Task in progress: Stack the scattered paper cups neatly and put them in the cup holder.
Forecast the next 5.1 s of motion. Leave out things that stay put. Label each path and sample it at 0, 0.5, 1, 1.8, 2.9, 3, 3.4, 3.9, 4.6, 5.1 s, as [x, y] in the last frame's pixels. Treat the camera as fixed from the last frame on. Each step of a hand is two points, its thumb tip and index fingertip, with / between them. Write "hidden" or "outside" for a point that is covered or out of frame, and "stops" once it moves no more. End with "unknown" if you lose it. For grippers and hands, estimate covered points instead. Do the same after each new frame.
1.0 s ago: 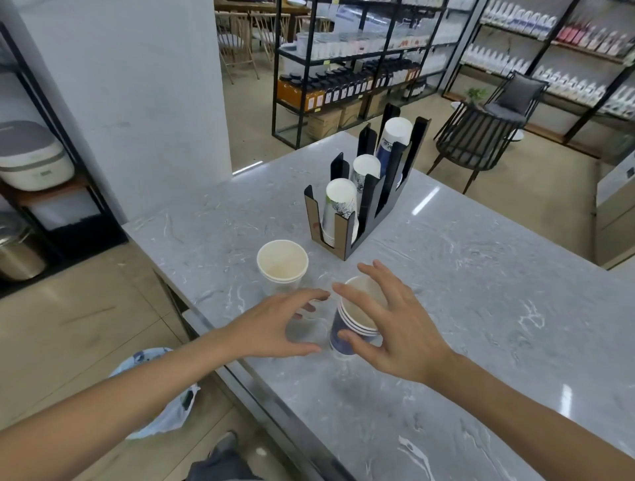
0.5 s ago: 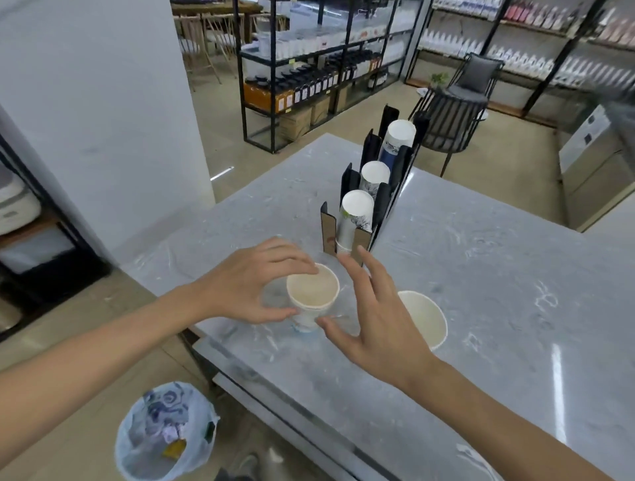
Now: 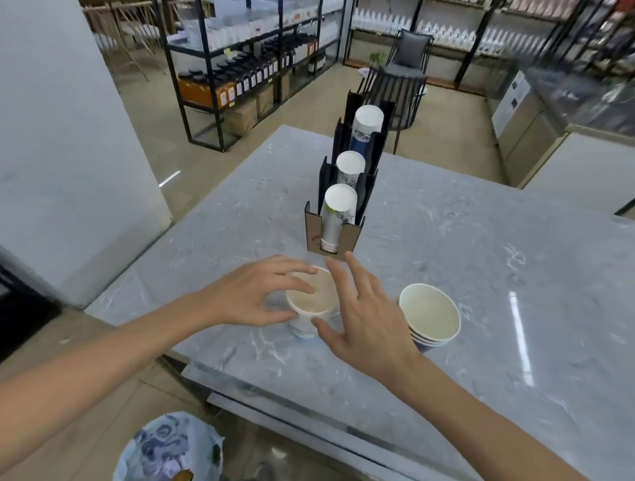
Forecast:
white paper cup stack with light blue base: [311, 303] [312, 301] [312, 263] [361, 154] [353, 141] [354, 147] [352, 167] stops
left hand: [300, 313]/[312, 290] [299, 311]/[302, 305] [290, 267]/[300, 254] [325, 128]/[338, 99] [337, 119]/[348, 123] [343, 128]/[352, 121] [341, 157]/[355, 150] [341, 156]/[352, 143] [395, 318]/[419, 300] [403, 307]/[417, 307]
right hand: [313, 317]/[331, 259] [313, 320]/[327, 271] [305, 291]/[336, 228] [365, 205]/[390, 154] [351, 137]/[367, 99] [351, 146]/[366, 107] [349, 175]/[353, 143] [363, 161]/[369, 132] [425, 347]/[422, 297] [386, 355]/[403, 318]

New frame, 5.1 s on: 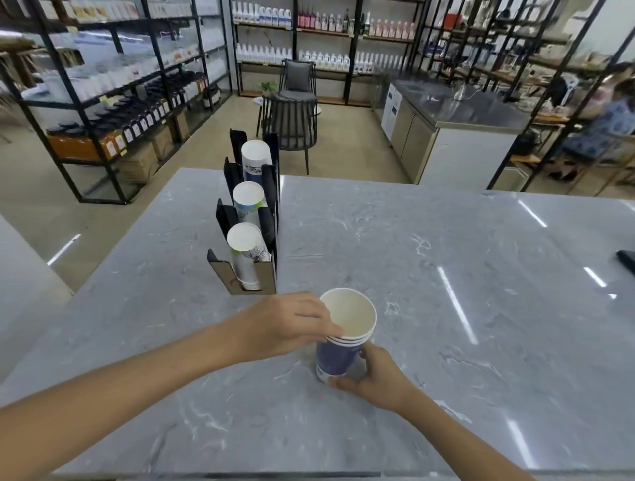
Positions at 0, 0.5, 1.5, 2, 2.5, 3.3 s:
dark blue paper cup stack: [342, 335] [328, 264] [293, 122] [262, 123] [258, 156] [259, 167]
left hand: [325, 333]/[338, 329] [303, 253]/[314, 244] [247, 127]/[245, 88] [228, 99]/[244, 98] [234, 126]/[246, 118] [248, 143]/[247, 118]
right hand: [328, 382]/[336, 338] [313, 310]/[323, 267] [307, 117]/[336, 79] [254, 94]/[266, 57] [245, 138]/[255, 106] [250, 157]/[261, 131]

